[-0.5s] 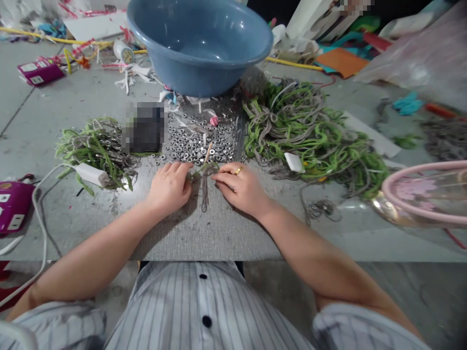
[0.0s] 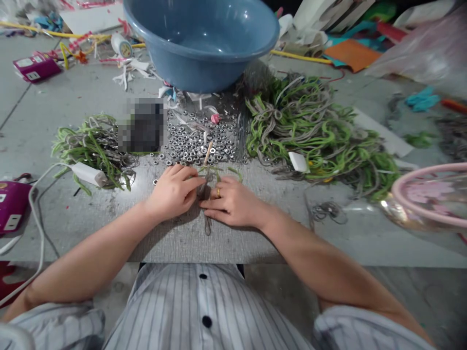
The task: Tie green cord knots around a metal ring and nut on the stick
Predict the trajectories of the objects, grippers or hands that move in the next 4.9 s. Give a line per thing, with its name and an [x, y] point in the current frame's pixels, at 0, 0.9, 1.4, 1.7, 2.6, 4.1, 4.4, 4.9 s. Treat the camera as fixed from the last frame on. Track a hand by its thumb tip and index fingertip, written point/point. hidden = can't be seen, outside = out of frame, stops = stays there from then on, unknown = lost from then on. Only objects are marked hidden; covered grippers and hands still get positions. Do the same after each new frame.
left hand: [193, 187]/[204, 183] [196, 191]/[205, 181] [190, 185]/[203, 175] [192, 184]/[203, 171] [196, 187]/[205, 176] [202, 188]/[207, 169] [199, 188]/[206, 174] [200, 194]/[207, 188]
right hand: [203, 212]/[198, 207] [205, 190]/[201, 172] [211, 185]/[202, 176] [210, 184]/[202, 172] [210, 187]/[203, 180] [204, 186]/[204, 169] [211, 181]/[206, 172] [211, 190]/[210, 194]

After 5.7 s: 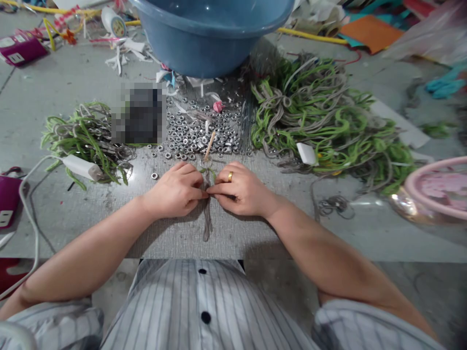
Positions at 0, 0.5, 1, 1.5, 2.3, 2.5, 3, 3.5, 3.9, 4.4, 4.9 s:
gray cord: [207, 209] [210, 210] [209, 210] [214, 201] [216, 195] [219, 197] [221, 201] [222, 201] [222, 203] [227, 213] [229, 216]
silver metal nut: hidden hidden hidden hidden hidden hidden hidden hidden [213, 165] [205, 177] [203, 177]
left hand: [196, 193]/[204, 198] [197, 194]/[199, 202] [205, 194]/[197, 191] [199, 195]/[189, 195] [205, 219]/[188, 198] [207, 203]/[190, 197] [202, 192]/[201, 187] [202, 192]/[202, 186] [201, 190]/[203, 184] [201, 191]/[204, 189] [202, 191]/[200, 191]
right hand: [213, 193]/[206, 194] [218, 195]/[217, 202] [210, 196]/[219, 195] [223, 193]/[227, 198] [218, 221]/[235, 208] [213, 202]/[232, 201] [221, 168]/[219, 158] [224, 165]/[222, 155] [218, 177]/[210, 170] [211, 188]/[206, 186] [210, 192]/[201, 185]

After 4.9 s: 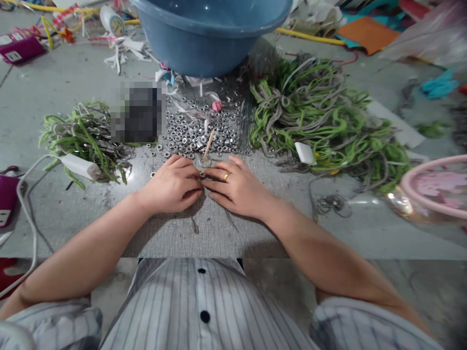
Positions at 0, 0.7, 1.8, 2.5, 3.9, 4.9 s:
green cord: [207, 165] [207, 170] [213, 168] [216, 167] [210, 173] [209, 172]
gray cord: [228, 215] [228, 214] [222, 205] stops
left hand: [202, 190]/[199, 190] [201, 190]/[199, 192] [188, 170]/[196, 168] [198, 179]/[201, 170] [205, 185]/[205, 181] [209, 187]/[206, 186]
right hand: [209, 191]/[200, 184] [209, 190]/[204, 183] [243, 189]/[246, 194] [236, 161]/[241, 163] [211, 185]/[212, 189] [211, 186]/[200, 159]

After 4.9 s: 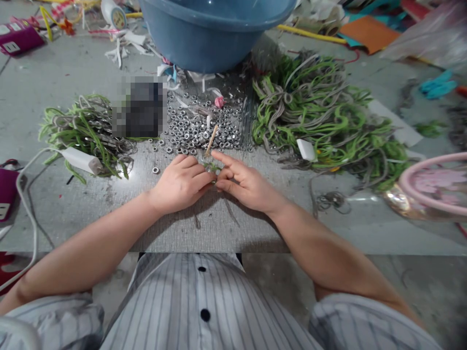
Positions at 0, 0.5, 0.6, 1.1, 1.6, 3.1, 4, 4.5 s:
left hand: [212, 182]/[207, 182] [213, 182]/[201, 186] [212, 182]/[200, 186] [208, 181]/[203, 182] [203, 177]/[202, 178] [203, 172]/[201, 174] [203, 174]/[199, 177] [196, 176]/[196, 180]
right hand: [213, 181]/[203, 153] [213, 185]/[210, 179] [213, 184]/[212, 182] [221, 171]/[221, 177] [213, 185]/[215, 189] [211, 172]/[210, 173] [211, 175]/[208, 171] [211, 176]/[211, 173]

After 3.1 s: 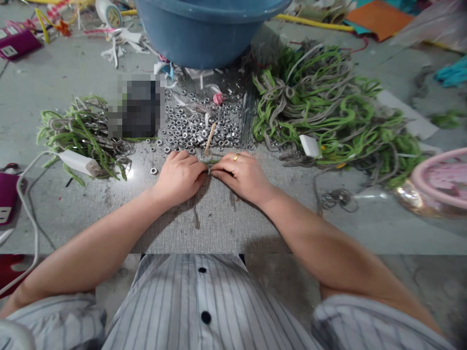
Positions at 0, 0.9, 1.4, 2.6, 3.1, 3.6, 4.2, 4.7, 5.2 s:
green cord: [210, 163] [209, 165] [206, 171] [204, 171] [208, 170] [209, 169] [207, 170] [206, 170] [202, 168]
left hand: [202, 171]/[200, 173] [201, 173]/[198, 176] [194, 176]/[194, 180] [190, 176]/[189, 179] [191, 177]/[193, 174] [194, 181]/[199, 176] [193, 181]/[200, 176] [188, 177]/[192, 174] [193, 180]/[206, 171]
right hand: [210, 172]/[209, 172] [210, 174]/[208, 170] [210, 176]/[210, 173] [211, 177]/[211, 177] [221, 170]/[218, 169] [226, 172]/[228, 175] [210, 179]/[208, 173] stops

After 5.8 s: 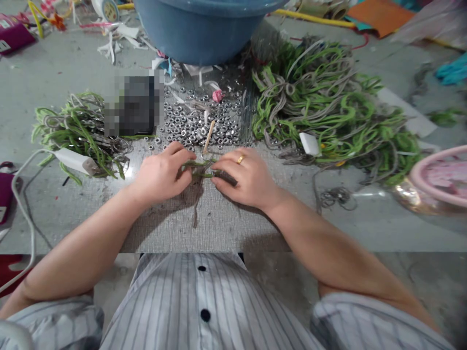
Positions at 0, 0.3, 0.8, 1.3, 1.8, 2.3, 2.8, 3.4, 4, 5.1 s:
green cord: [198, 168] [185, 167] [184, 168] [181, 158] [194, 167] [200, 167] [206, 166] [213, 170] [209, 165] [208, 164]
left hand: [187, 170]/[193, 162] [175, 170]/[174, 162] [159, 172]/[165, 163] [171, 151]/[171, 139] [189, 158]/[187, 150] [194, 162]/[193, 155] [196, 174]/[216, 154] [207, 164]/[209, 164] [206, 168]/[203, 171] [204, 171]/[204, 177]
right hand: [210, 178]/[210, 171] [201, 202]/[190, 183] [201, 207]/[187, 184] [201, 207]/[189, 185] [198, 200]/[195, 183] [205, 175]/[208, 177] [214, 169]/[214, 175] [215, 163]/[217, 171] [210, 167]/[210, 171] [208, 177]/[213, 175]

